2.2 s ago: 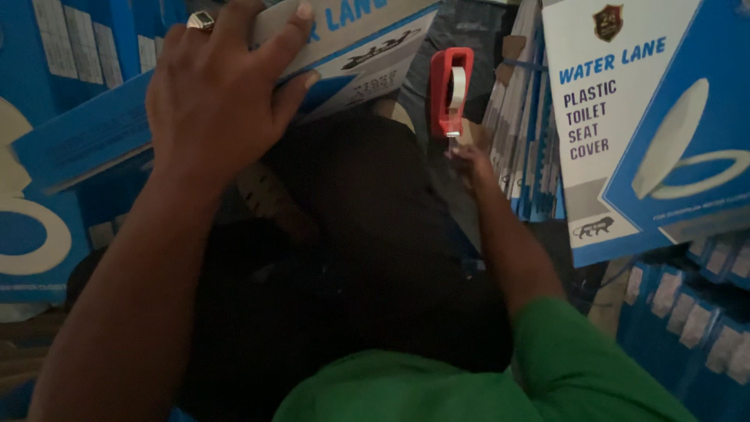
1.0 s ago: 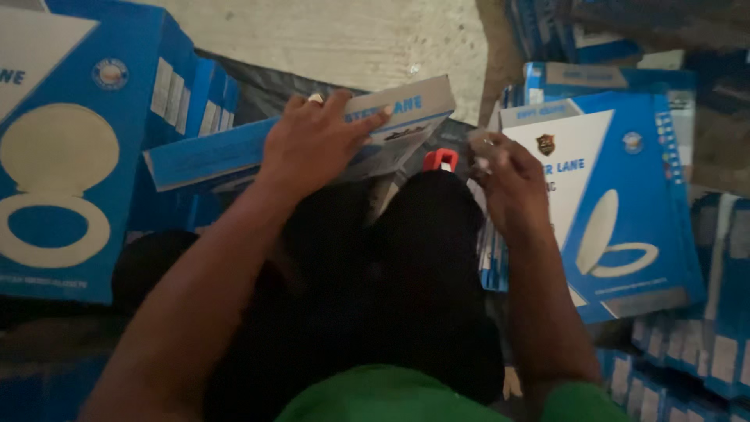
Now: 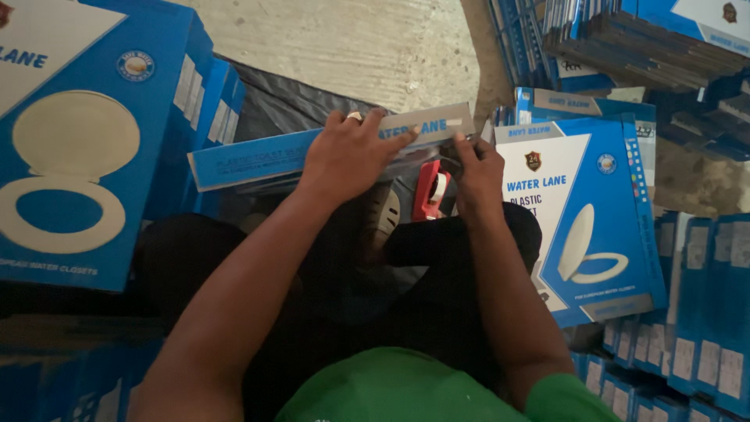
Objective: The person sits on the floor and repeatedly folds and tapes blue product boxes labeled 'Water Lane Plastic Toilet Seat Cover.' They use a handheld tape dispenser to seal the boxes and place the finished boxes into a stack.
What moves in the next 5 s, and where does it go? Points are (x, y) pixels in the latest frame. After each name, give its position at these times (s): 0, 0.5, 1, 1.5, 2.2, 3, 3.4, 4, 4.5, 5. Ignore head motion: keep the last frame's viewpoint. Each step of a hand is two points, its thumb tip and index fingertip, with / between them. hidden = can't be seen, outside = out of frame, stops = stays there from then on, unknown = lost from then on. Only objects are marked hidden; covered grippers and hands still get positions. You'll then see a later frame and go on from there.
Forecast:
blue Water Lane toilet seat box: (330, 157) (332, 155) (334, 156) (332, 153) (331, 157) (355, 162) (365, 157) (362, 155) (370, 145) (365, 147)
left hand: (387, 147)/(414, 130) (387, 150)/(416, 130) (386, 150)/(413, 131) (391, 156)/(412, 132) (389, 152)/(405, 130) (353, 160)/(358, 117) (351, 157)/(360, 114) (343, 155)/(352, 116) (347, 163)/(364, 122) (346, 162)/(362, 122)
right hand: (460, 136)/(451, 142) (452, 131)/(444, 142) (447, 147)/(467, 138) (482, 126)/(482, 110) (430, 156)/(437, 100) (391, 144)/(370, 98) (393, 141)/(378, 95) (466, 208)/(470, 207) (430, 219)/(432, 220) (437, 216)/(439, 222)

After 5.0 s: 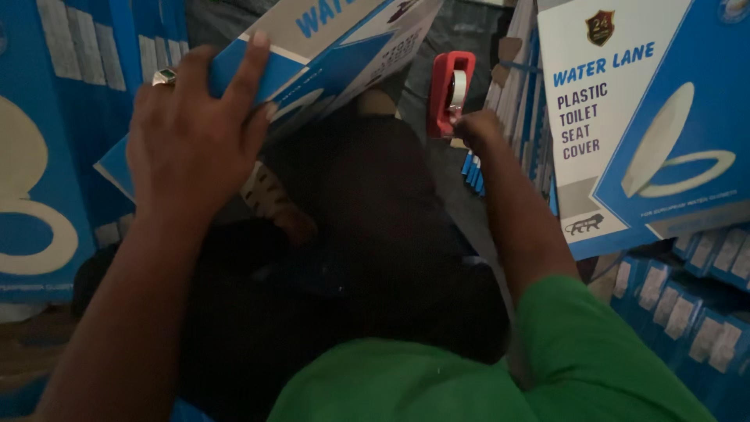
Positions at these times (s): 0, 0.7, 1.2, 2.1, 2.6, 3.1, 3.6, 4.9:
blue Water Lane toilet seat box: (281, 80) (280, 82) (282, 81) (282, 87) (273, 75) (247, 96) (249, 85) (265, 93)
left hand: (264, 109)/(256, 40) (263, 112)/(260, 38) (247, 107)/(244, 37) (233, 102)/(226, 46) (248, 100)/(242, 34) (237, 117)/(228, 56) (249, 114)/(237, 53) (262, 124)/(268, 58)
right hand: (455, 121)/(459, 127) (452, 123)/(450, 128) (455, 147)/(454, 147) (456, 148)/(451, 150) (539, 106)/(516, 99) (320, 54)/(327, 60) (315, 47)/(323, 54) (354, 87)/(392, 41)

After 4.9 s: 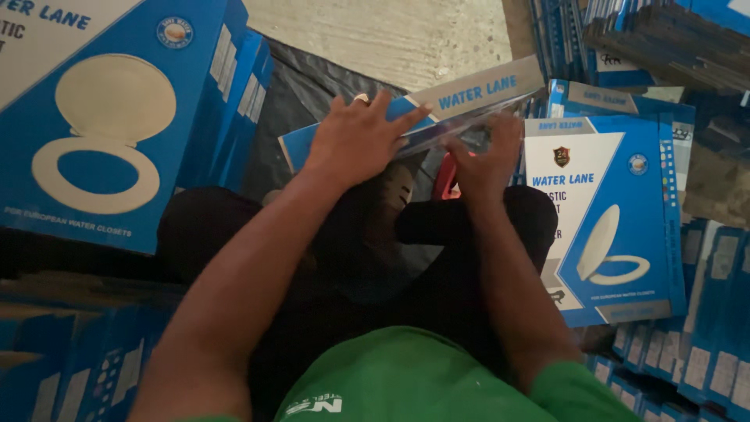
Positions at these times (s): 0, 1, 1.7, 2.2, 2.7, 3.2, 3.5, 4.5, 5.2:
blue Water Lane toilet seat box: (416, 123) (407, 140) (407, 127) (405, 130) (395, 127) (393, 123) (392, 124) (382, 124) (386, 116)
left hand: (405, 140)/(428, 105) (343, 176)/(347, 123) (338, 182)/(332, 153) (334, 171)/(321, 158) (329, 176)/(320, 166) (331, 174)/(323, 164) (332, 175)/(321, 166) (323, 168)/(318, 153) (326, 167)/(315, 155)
right hand: (444, 141)/(482, 119) (437, 104)/(439, 67) (394, 135)/(374, 108) (514, 182)/(525, 179) (463, 210)/(465, 209) (472, 199)/(472, 205) (470, 201)/(472, 203) (462, 215)/(461, 217) (517, 161)/(512, 161)

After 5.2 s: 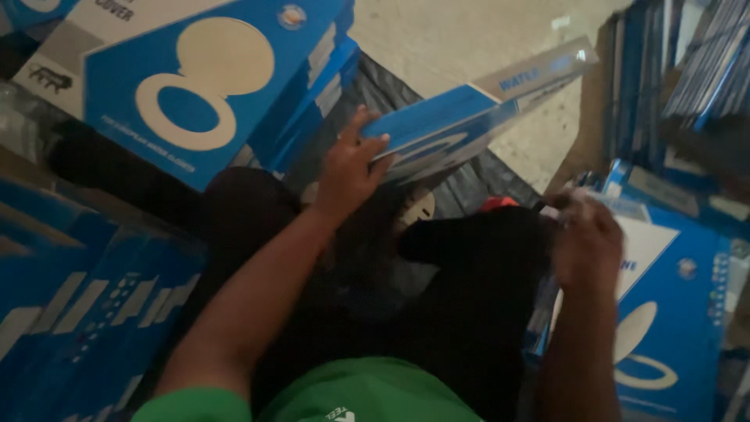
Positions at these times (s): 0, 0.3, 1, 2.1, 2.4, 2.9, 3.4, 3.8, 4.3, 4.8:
blue Water Lane toilet seat box: (463, 123) (415, 124) (417, 127) (434, 155) (433, 146) (435, 140) outside (30, 82) (118, 72) (118, 72)
blue Water Lane toilet seat box: (645, 305) (645, 305) (645, 305) (645, 305) (645, 305) (645, 305) (645, 305) (645, 305) (645, 305) (633, 326)
left hand: (391, 153)/(385, 140) (393, 157)/(383, 139) (394, 162)/(392, 132) (382, 172)/(388, 133) (384, 170)/(378, 130) (429, 128)/(419, 90) (105, 110)/(79, 101) (122, 134)/(114, 144) (192, 128)/(179, 131) (187, 114)/(176, 105)
right hand: (573, 206)/(569, 204) (420, 142)/(417, 148) (409, 144)/(409, 145) (398, 145)/(426, 105) (419, 98)/(431, 94) (448, 238)/(452, 234) (426, 242)/(430, 236) (431, 239)/(437, 230) (518, 245)/(532, 243) (551, 381)/(544, 390)

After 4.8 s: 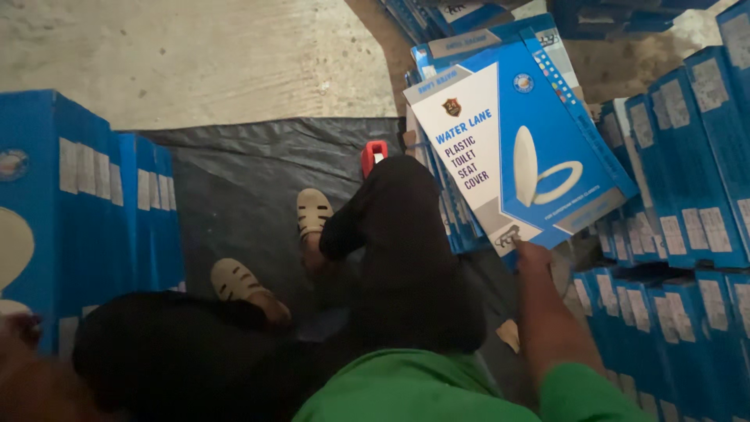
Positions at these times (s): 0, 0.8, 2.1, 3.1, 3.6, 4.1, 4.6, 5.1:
blue Water Lane toilet seat box: (521, 147) (414, 24) (265, 207) (240, 198) (257, 167) (175, 221) (224, 208) (241, 190)
left hand: (23, 335)/(11, 337) (265, 181)/(215, 134) (113, 231)/(115, 215) (118, 221)/(122, 216) (263, 246)/(243, 236) (150, 201)/(65, 210) (120, 234)/(123, 232) (133, 230)/(134, 226)
right hand: (514, 233)/(520, 243) (520, 127)/(516, 111) (437, 228)/(438, 210) (304, 167)/(278, 133) (285, 127)/(310, 58) (278, 134)/(244, 123) (263, 179)/(218, 150) (255, 199)/(232, 166)

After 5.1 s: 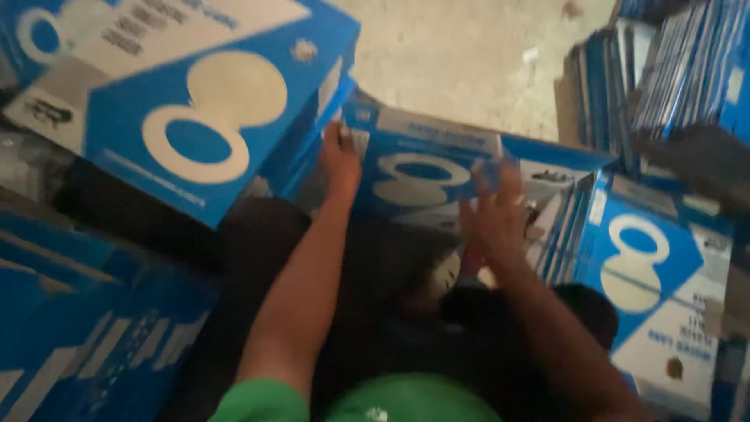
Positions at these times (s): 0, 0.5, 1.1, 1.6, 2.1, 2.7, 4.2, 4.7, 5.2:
blue Water Lane toilet seat box: (451, 176) (452, 178) (454, 175) (453, 184) (454, 188) (473, 189) (458, 194) (451, 190) (470, 190)
left hand: (341, 134)/(340, 131) (341, 133)/(340, 132) (337, 130)/(336, 130) (365, 138)/(356, 131) (400, 168)/(361, 115) (398, 178)/(392, 133) (373, 176)/(374, 152) (370, 173)/(369, 151) (387, 163)/(364, 119)
right hand: (458, 191)/(476, 158) (464, 190)/(472, 150) (460, 190)/(470, 150) (461, 177)/(477, 153) (459, 177)/(468, 169) (447, 176)/(453, 154) (538, 216)/(568, 192) (528, 218)/(553, 195) (536, 219)/(573, 192)

